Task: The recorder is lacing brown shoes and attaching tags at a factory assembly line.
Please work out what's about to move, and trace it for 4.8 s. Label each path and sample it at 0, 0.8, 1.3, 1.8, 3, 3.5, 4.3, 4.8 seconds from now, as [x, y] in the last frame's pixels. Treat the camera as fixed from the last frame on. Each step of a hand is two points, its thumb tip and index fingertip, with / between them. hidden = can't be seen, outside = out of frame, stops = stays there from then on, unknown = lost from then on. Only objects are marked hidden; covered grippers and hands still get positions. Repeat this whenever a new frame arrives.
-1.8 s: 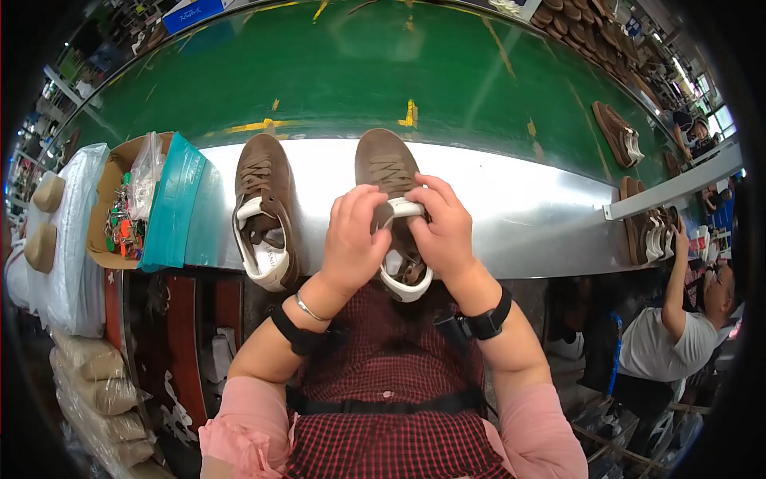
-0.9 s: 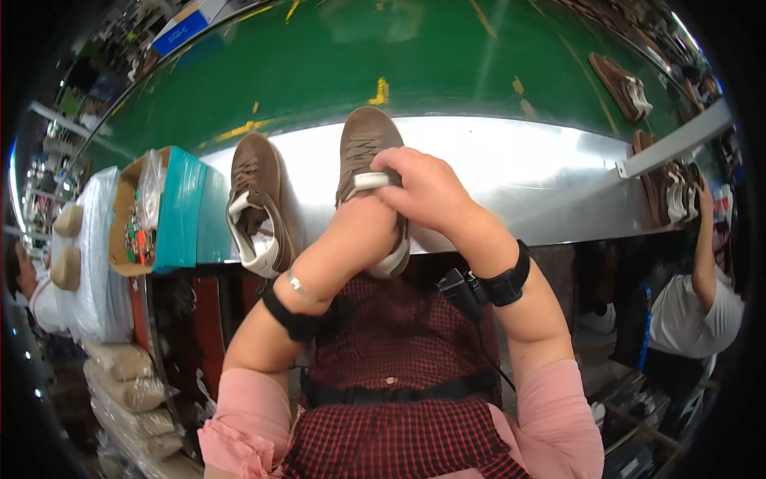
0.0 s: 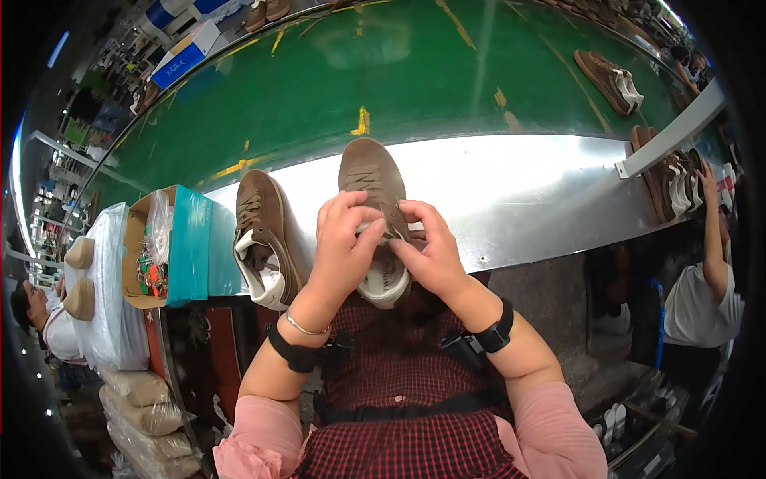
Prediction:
left hand: [380, 228]/[375, 218] [370, 232]/[369, 223] [356, 242]/[345, 209] [367, 246]/[358, 225] [362, 244]/[353, 212] [359, 241]/[344, 200] [364, 258]/[353, 235] [433, 269]/[418, 266]
right hand: [392, 243]/[402, 206] [397, 242]/[401, 211] [393, 244]/[398, 214] [379, 240]/[378, 231] [395, 240]/[380, 225] [388, 246]/[379, 229] [397, 246]/[393, 208] [405, 234]/[399, 200]

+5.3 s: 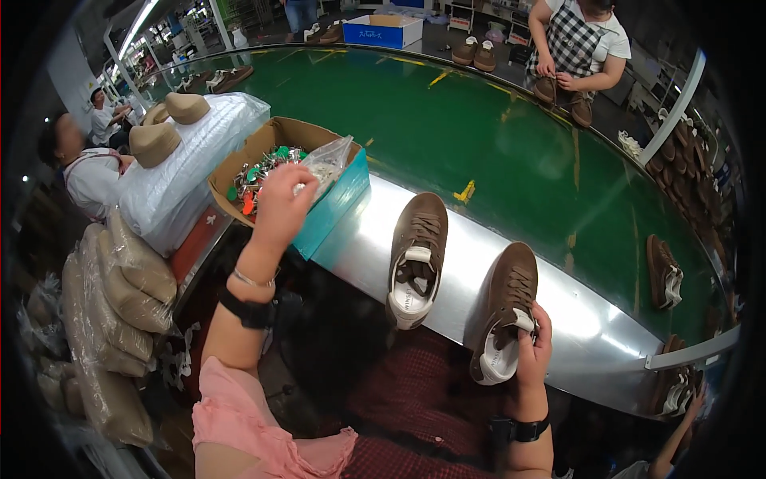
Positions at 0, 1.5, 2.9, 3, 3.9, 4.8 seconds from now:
brown sneaker with white lining: [507, 313] [497, 298] [509, 305] [513, 309] [503, 305] [511, 316]
left hand: [313, 185]/[311, 182] [324, 168]/[325, 163] [316, 160]/[318, 155] [320, 161]/[323, 156] [301, 164]/[300, 159] [327, 172]/[327, 161]
right hand: [521, 331]/[531, 310] [497, 311]/[511, 289] [501, 319]/[512, 298] [513, 323]/[524, 303] [513, 323]/[526, 303] [522, 330]/[534, 312]

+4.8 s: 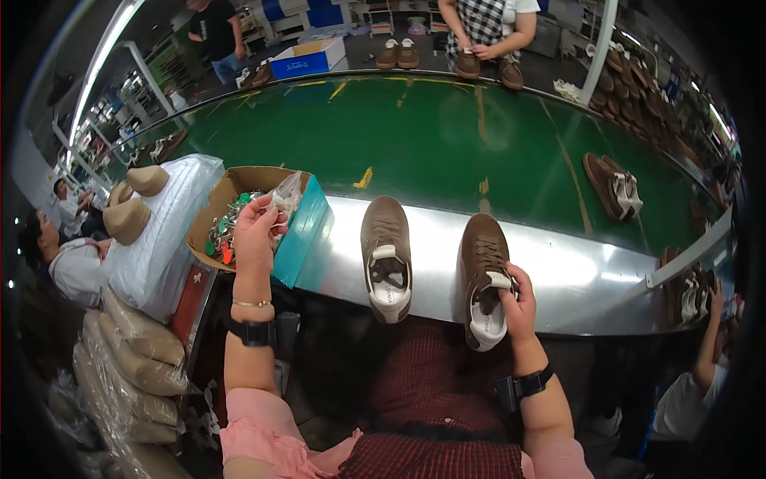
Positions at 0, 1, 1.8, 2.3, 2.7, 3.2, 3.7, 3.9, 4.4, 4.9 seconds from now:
small white charm tag with metal clasp: [275, 216] [499, 345] [493, 343] [500, 345] [499, 361] [502, 362] [502, 348] [505, 335] [509, 271] [504, 275]
left hand: [275, 208]/[273, 198] [489, 341]/[495, 330] [485, 348]/[485, 338] [488, 353]/[491, 346] [494, 359]/[499, 349] [494, 360]/[501, 350] [493, 349]/[500, 338] [496, 337]/[502, 328] [485, 269]/[489, 261] [486, 271]/[490, 263]
right hand: [501, 289]/[507, 269] [506, 332]/[500, 324] [499, 354]/[504, 348] [502, 351]/[497, 329] [504, 353]/[504, 344] [504, 357]/[512, 347] [501, 356]/[512, 350] [505, 347]/[517, 341] [513, 277]/[516, 268] [510, 282]/[515, 273]

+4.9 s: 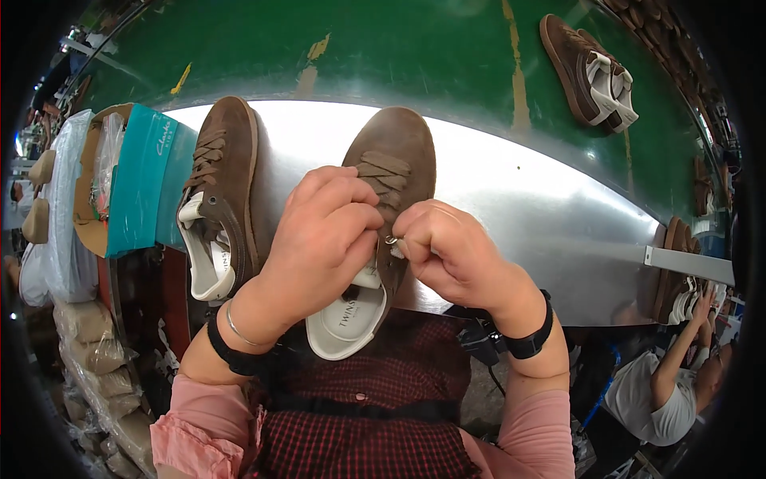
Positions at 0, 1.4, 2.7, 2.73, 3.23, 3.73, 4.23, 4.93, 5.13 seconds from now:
small white charm tag with metal clasp: [397, 247] [392, 247] [394, 256] [395, 256] [397, 256] [402, 243] [399, 243] [379, 269] [419, 240]
left hand: [366, 232]/[371, 221] [362, 235]/[371, 228] [370, 255]/[372, 246] [369, 256]/[371, 246] [371, 253]/[372, 246] [369, 247]/[374, 229] [365, 239]/[377, 228] [368, 233]/[375, 222] [375, 233]/[383, 216]
right hand: [411, 256]/[417, 250] [404, 245]/[402, 232] [391, 280]/[409, 276] [391, 280]/[409, 276] [393, 280]/[409, 279] [400, 258]/[420, 260] [405, 243]/[428, 239] [385, 276]/[407, 272] [424, 235]/[448, 228]

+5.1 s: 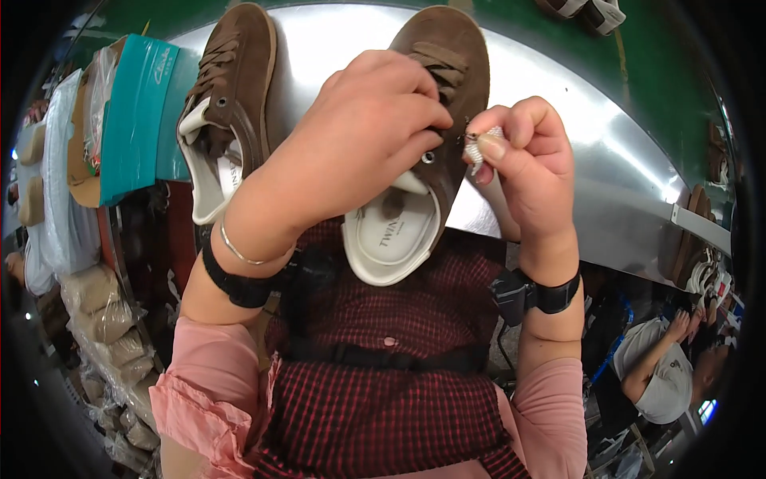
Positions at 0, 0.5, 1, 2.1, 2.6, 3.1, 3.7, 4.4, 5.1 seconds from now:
small white charm tag with metal clasp: [479, 147] [491, 183] [459, 218] [455, 234] [448, 243] [438, 241] [449, 216] [453, 150] [440, 160]
left hand: [426, 138]/[436, 119] [445, 204]/[460, 176] [429, 251]/[427, 233] [435, 234]/[424, 255] [426, 236]/[417, 247] [418, 234]/[410, 244] [420, 209]/[410, 211] [404, 138]/[416, 123] [402, 147]/[412, 132]
right hand: [485, 141]/[512, 136] [483, 202]/[510, 192] [451, 245]/[461, 188] [444, 261]/[443, 237] [428, 253]/[448, 239] [425, 248]/[444, 235] [455, 227]/[460, 208] [462, 156]/[456, 140] [452, 167]/[455, 157]

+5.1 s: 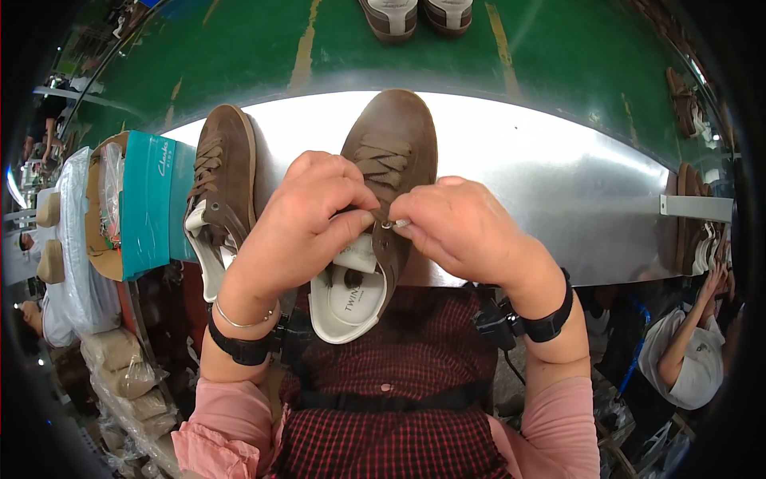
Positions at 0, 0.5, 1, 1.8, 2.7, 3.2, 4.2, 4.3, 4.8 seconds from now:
small white charm tag with metal clasp: [399, 223] [397, 217] [395, 207] [401, 231] [399, 228] [423, 214] stops
left hand: [359, 220]/[363, 207] [372, 206]/[372, 198] [370, 211]/[373, 203] [367, 229]/[368, 219] [367, 228]/[365, 224] [319, 238]/[302, 208] [387, 287]/[385, 276] [389, 272]/[385, 262] [407, 244]/[399, 239]
right hand: [405, 230]/[406, 220] [403, 218]/[409, 212] [402, 209]/[407, 213] [406, 232]/[404, 213] [405, 230]/[400, 212] [474, 198]/[472, 181] [404, 221]/[423, 168] [404, 218]/[422, 163] [417, 211]/[426, 163]

